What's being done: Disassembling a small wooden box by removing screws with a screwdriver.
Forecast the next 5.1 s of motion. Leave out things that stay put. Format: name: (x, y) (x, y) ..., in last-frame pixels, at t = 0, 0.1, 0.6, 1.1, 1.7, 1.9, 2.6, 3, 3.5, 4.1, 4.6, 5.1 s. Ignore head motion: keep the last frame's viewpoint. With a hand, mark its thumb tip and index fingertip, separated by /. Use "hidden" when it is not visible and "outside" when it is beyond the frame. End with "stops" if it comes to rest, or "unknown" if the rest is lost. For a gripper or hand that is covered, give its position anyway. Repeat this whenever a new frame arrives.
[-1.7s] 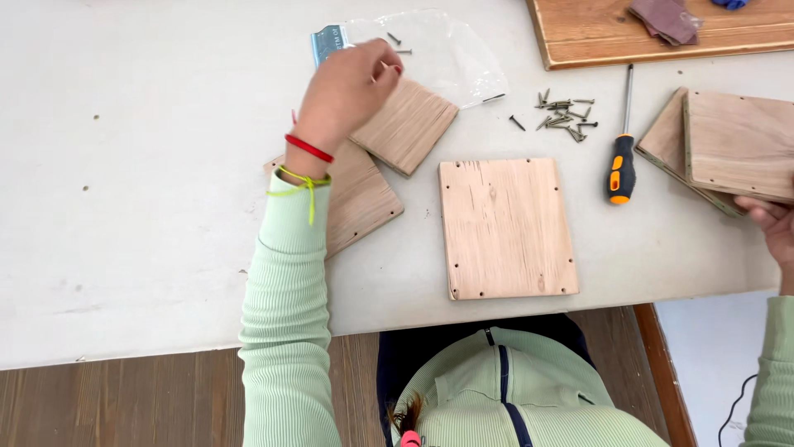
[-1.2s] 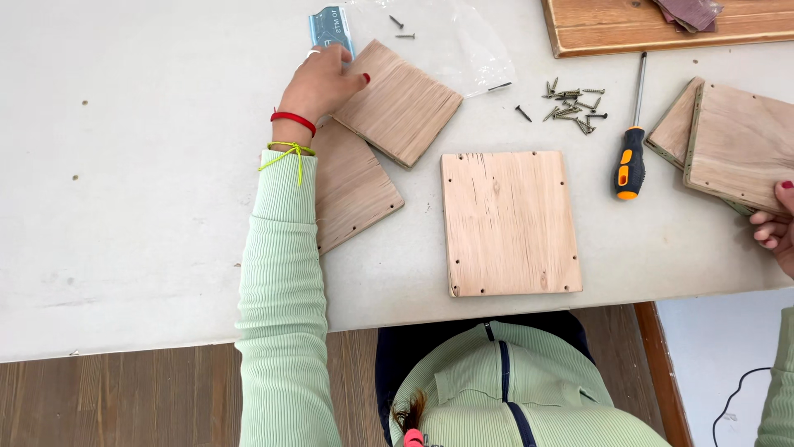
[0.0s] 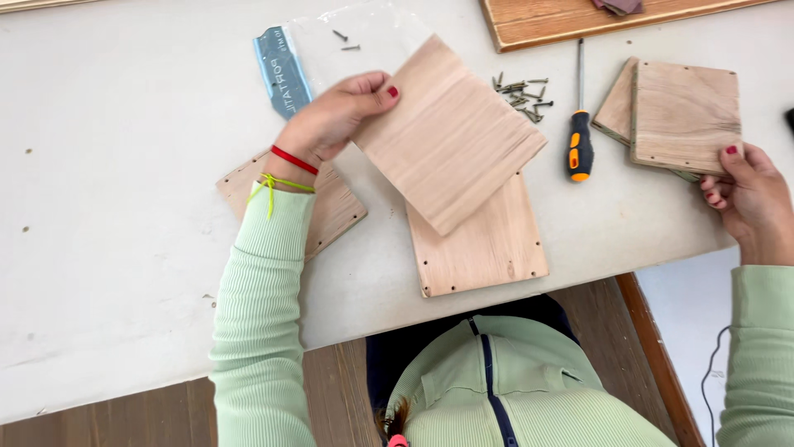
plain wooden panel without face holes: (448, 135) (468, 149) (467, 195) (470, 195) (479, 193) (475, 195) (440, 138) (362, 118) (394, 139) (368, 135) (370, 144) (381, 149)
large pale wooden panel with holes: (478, 236) (478, 236) (478, 236) (478, 236) (478, 236) (478, 236) (478, 236) (478, 236) (478, 236) (474, 217) (488, 260) (526, 249)
dark-grained wooden panel with holes: (686, 117) (687, 116) (703, 110) (709, 105) (717, 109) (716, 107) (728, 101) (701, 105) (672, 128) stops
left hand: (398, 92)/(395, 101) (414, 117)/(413, 119) (421, 205)/(423, 188) (428, 210)/(411, 181) (470, 255)/(453, 136) (468, 263)/(480, 146) (448, 200)/(434, 76) (374, 204)/(329, 72) (395, 223)/(356, 86) (384, 217)/(331, 81) (391, 220)/(345, 93) (399, 222)/(360, 98)
right hand: (724, 145)/(725, 149) (724, 146)/(723, 147) (747, 144)/(734, 144) (772, 140)/(743, 133) (776, 143)/(749, 151) (777, 143)/(751, 153) (777, 144)/(755, 156) (744, 145)/(729, 145) (698, 171)/(744, 136) (445, 254)/(415, 169) (453, 272)/(430, 199) (485, 220)/(485, 205)

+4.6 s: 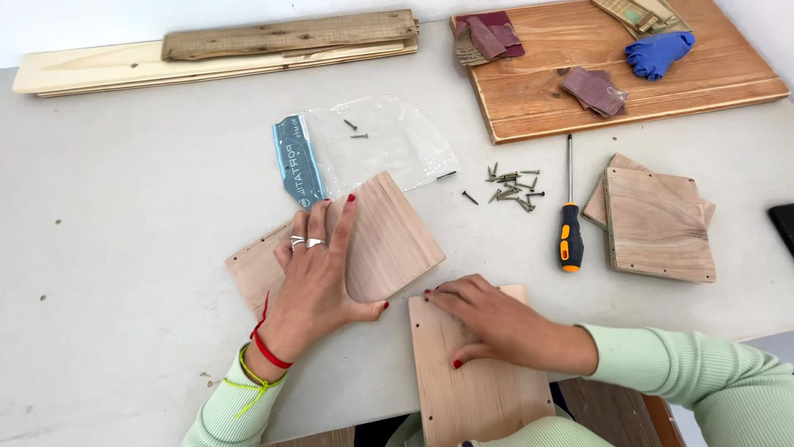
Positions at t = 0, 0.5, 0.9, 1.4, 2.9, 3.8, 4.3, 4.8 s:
plain wooden panel without face holes: (372, 241) (398, 240) (444, 277) (477, 310) (460, 298) (455, 313) (430, 323) (430, 323)
large pale wooden panel with holes: (479, 366) (501, 366) (654, 222) (675, 177) (654, 176) (665, 178) (671, 174) (521, 246)
left hand: (389, 311)/(352, 198) (396, 313)/(365, 200) (427, 336)/(412, 221) (460, 359)/(468, 251) (472, 351)/(484, 318) (473, 369)/(484, 337) (470, 373)/(484, 344) (495, 389)/(525, 363)
right hand: (448, 365)/(427, 290) (478, 320)/(479, 301) (721, 180)/(711, 186) (746, 158)/(735, 173) (641, 182)/(639, 169) (720, 193)/(724, 210) (730, 184)/(735, 182) (582, 249)/(580, 237)

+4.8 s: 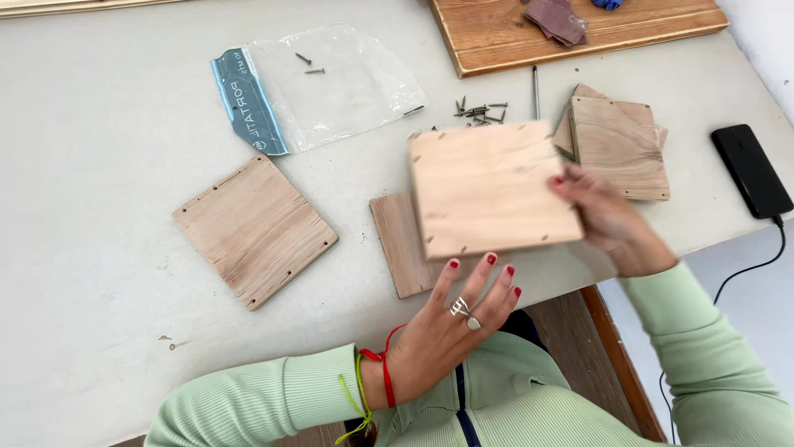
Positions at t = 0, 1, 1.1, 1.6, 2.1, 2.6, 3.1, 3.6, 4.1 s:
large pale wooden panel with holes: (494, 189) (445, 232) (446, 230) (445, 231) (451, 248) (442, 223) (441, 215) (439, 212) (436, 202)
black and orange screwdriver: (536, 99) (536, 99) (536, 99) (536, 99) (536, 99) (536, 99) (536, 99) (536, 99) (531, 140)
small metal screw: (492, 140) (491, 140) (490, 139) (490, 147) (487, 149) (470, 152) (458, 146) (455, 139) (455, 139)
left hand: (483, 320)/(512, 291) (469, 299)/(498, 273) (469, 298)/(497, 272) (470, 299)/(497, 274) (479, 322)/(501, 292) (468, 286)/(486, 256) (460, 270)/(481, 238) (458, 269)/(479, 237) (459, 260)/(477, 232)
right hand: (555, 182)/(552, 172) (501, 138)/(504, 141) (502, 139)/(503, 143) (509, 144)/(508, 145) (500, 143)/(487, 145) (481, 147)/(467, 152) (468, 141)/(458, 144) (480, 136)/(466, 130) (553, 183)/(529, 181)

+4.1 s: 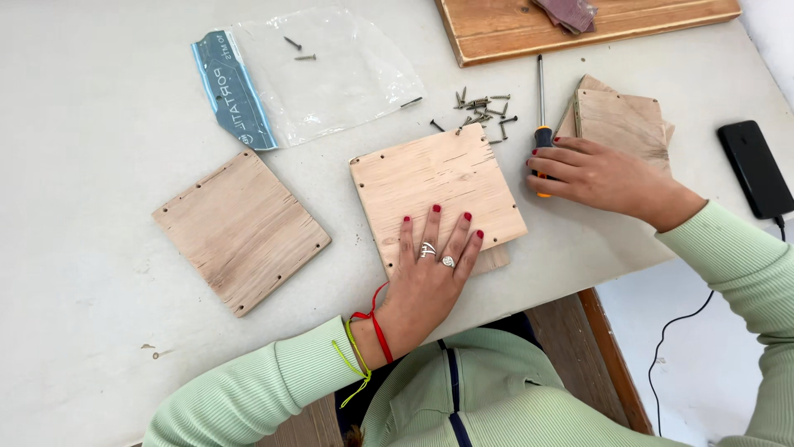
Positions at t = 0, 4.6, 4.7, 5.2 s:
black and orange screwdriver: (543, 139) (525, 39) (533, 41) (540, 42)
left hand: (461, 261)/(479, 232) (490, 250)/(507, 212) stops
right hand: (559, 180)/(534, 177) (611, 18)/(580, 17) (612, 20)/(588, 30) outside/(616, 4)

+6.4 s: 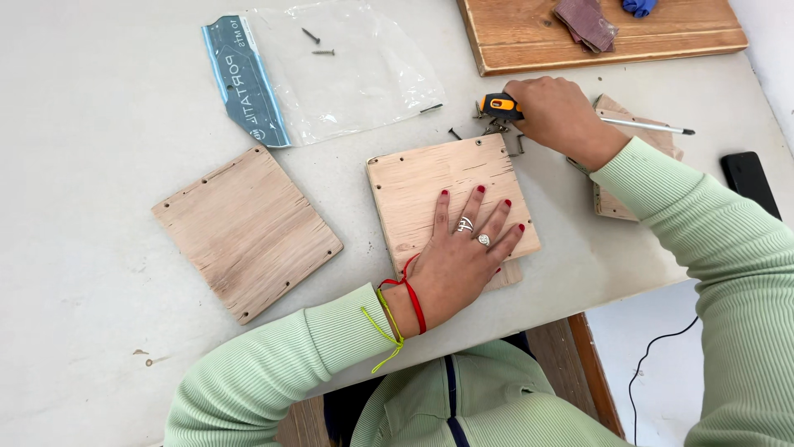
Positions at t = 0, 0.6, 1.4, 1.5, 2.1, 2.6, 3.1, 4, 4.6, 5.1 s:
black and orange screwdriver: (558, 115) (560, 116) (520, 103) (519, 98) (547, 94) (548, 88) (436, 127) outside (539, 11) (495, 40)
small metal screw: hidden hidden hidden hidden (498, 111) hidden hidden (397, 159) stops
right hand: (511, 116)/(523, 108) (517, 121)/(518, 108) (472, 117)/(482, 107) (475, 112)/(486, 102) (507, 105)/(503, 94) (509, 98)/(515, 85) (426, 148)/(409, 151) (465, 37)/outside (511, 7)/outside (469, 36)/outside

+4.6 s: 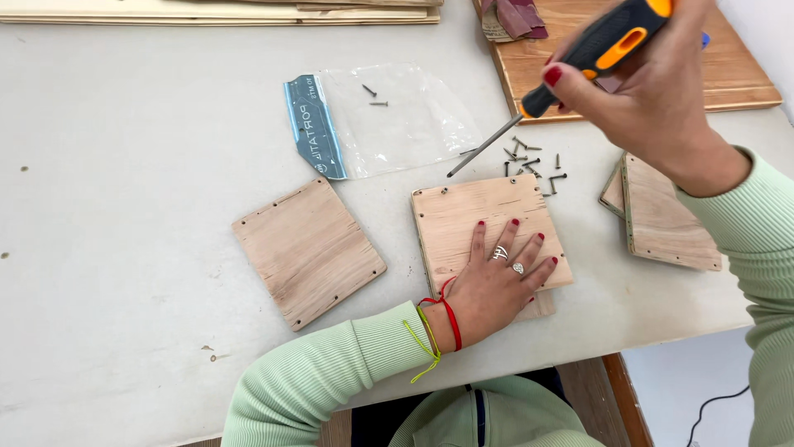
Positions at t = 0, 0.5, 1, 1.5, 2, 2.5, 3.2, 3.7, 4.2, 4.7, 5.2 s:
black and orange screwdriver: (568, 75) (531, 96) (517, 102) (509, 106) (511, 106) (532, 102) (523, 106) (529, 104) (530, 106) (531, 105) (535, 102)
right hand: (545, 71)/(619, 15) (510, 93)/(558, 34) (497, 108)/(537, 46) (524, 116)/(518, 60) (498, 104)/(542, 65) (541, 90)/(552, 54) (529, 99)/(541, 60) (535, 96)/(544, 60) (535, 100)/(548, 63) (539, 92)/(555, 59) (547, 89)/(559, 59)

